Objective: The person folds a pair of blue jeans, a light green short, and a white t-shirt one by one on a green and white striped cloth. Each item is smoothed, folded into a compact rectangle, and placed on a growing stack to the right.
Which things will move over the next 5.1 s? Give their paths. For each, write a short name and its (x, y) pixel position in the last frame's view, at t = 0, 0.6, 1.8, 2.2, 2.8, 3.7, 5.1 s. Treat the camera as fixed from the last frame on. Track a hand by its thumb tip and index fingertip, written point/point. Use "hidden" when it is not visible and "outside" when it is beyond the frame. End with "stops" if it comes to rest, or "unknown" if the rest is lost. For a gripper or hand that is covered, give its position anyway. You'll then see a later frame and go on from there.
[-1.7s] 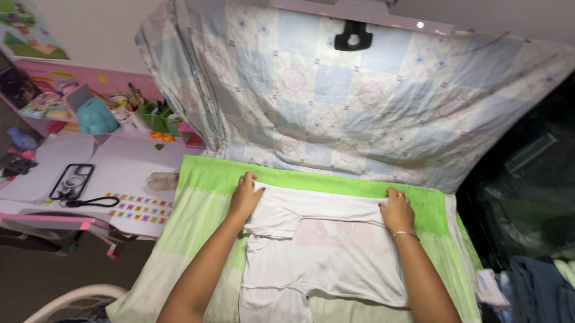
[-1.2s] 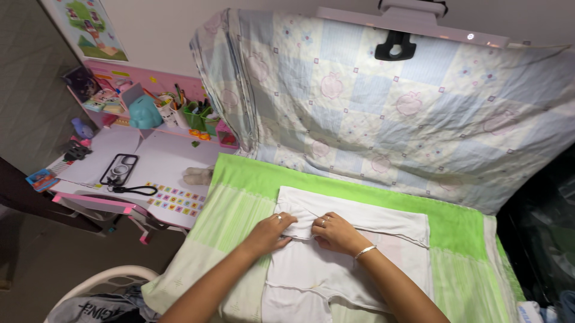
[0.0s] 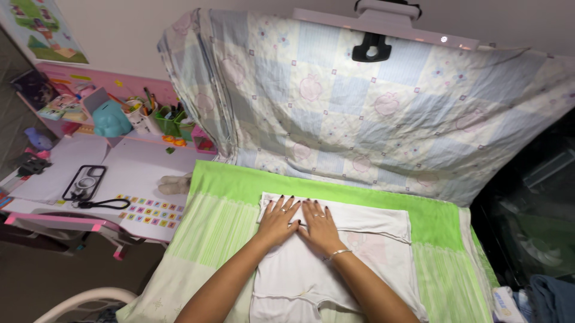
white t-shirt with pink print: (337, 256) (338, 253) (337, 255) (331, 255) (330, 253) (330, 233) (338, 233)
left hand: (299, 222)/(298, 201) (302, 227)/(300, 198) (264, 305)/(269, 298) outside/(313, 312) outside/(280, 310) (273, 206)/(269, 189) (262, 234)/(258, 220)
right hand: (299, 227)/(306, 202) (385, 226)/(404, 210) (346, 321)/(340, 300) (388, 314)/(385, 306) (422, 315)/(421, 308) (377, 236)/(383, 220) (313, 245)/(310, 242)

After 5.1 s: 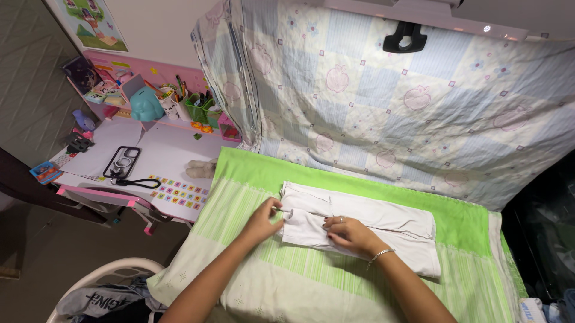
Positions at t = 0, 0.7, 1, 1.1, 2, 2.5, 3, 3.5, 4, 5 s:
white t-shirt with pink print: (358, 229) (360, 226) (352, 223) (348, 225) (333, 219) (333, 222) (331, 220) (318, 211) (309, 210) (307, 214)
left hand: (282, 223)/(278, 209) (354, 231)/(362, 216) (427, 216)/(427, 210) (434, 212)/(430, 210) (348, 198)/(355, 194) (368, 239)/(364, 204) (367, 238)/(357, 205) (317, 189)/(328, 192) (296, 202)/(292, 182) (295, 226)/(294, 201)
right hand: (331, 237)/(328, 235) (439, 248)/(455, 240) (433, 268)/(454, 266) (427, 271)/(446, 273) (336, 251)/(338, 231) (366, 220)/(376, 201) (371, 232)/(388, 223) (340, 211)/(340, 197) (297, 219)/(307, 192) (310, 254)/(316, 225)

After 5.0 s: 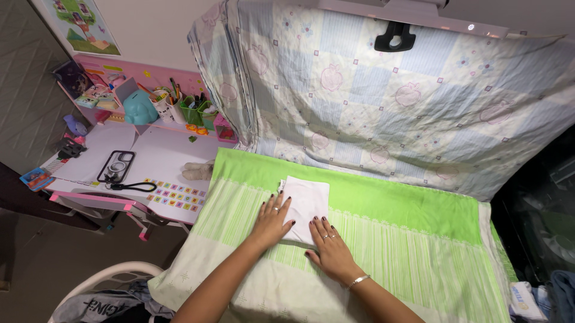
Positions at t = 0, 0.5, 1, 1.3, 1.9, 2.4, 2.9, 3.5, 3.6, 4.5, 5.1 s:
white t-shirt with pink print: (304, 212) (303, 202) (337, 260) (330, 259) (331, 258) (346, 266) outside outside outside hidden hidden
left hand: (293, 223)/(290, 199) (292, 237)/(299, 205) (322, 242)/(323, 233) (302, 229)/(294, 213) (319, 278)/(305, 236) (321, 266)/(315, 256) outside outside outside (228, 264)/(212, 240) (163, 301)/(140, 291)
right hand: (308, 251)/(313, 221) (297, 229)/(292, 215) (367, 239)/(357, 234) (358, 238)/(369, 223) (354, 234)/(357, 214) (370, 264)/(376, 250) outside outside outside (265, 260)/(261, 222) (169, 290)/(158, 263)

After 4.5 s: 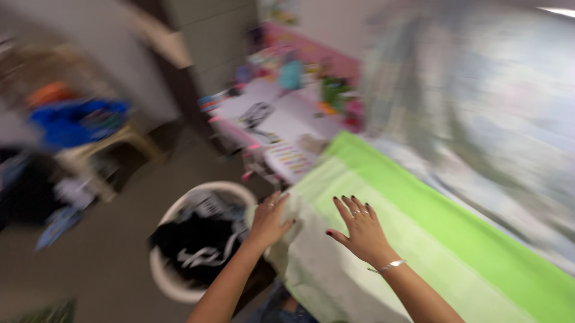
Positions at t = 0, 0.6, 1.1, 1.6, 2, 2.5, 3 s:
grey t-shirt with black lettering: (207, 206) (207, 206) (194, 191) (182, 189) (188, 157) (282, 182) (463, 217)
left hand: (292, 221)/(286, 194) (228, 227)/(215, 211) (222, 195)/(207, 197) (188, 193)/(189, 189) (190, 166)/(198, 153) (254, 192)/(268, 173) (395, 124)/(401, 127)
right hand: (328, 232)/(337, 197) (241, 219)/(239, 194) (241, 219)/(239, 198) (239, 209)/(236, 193) (241, 191)/(240, 192) (383, 160)/(382, 147) (561, 182)/(554, 193)

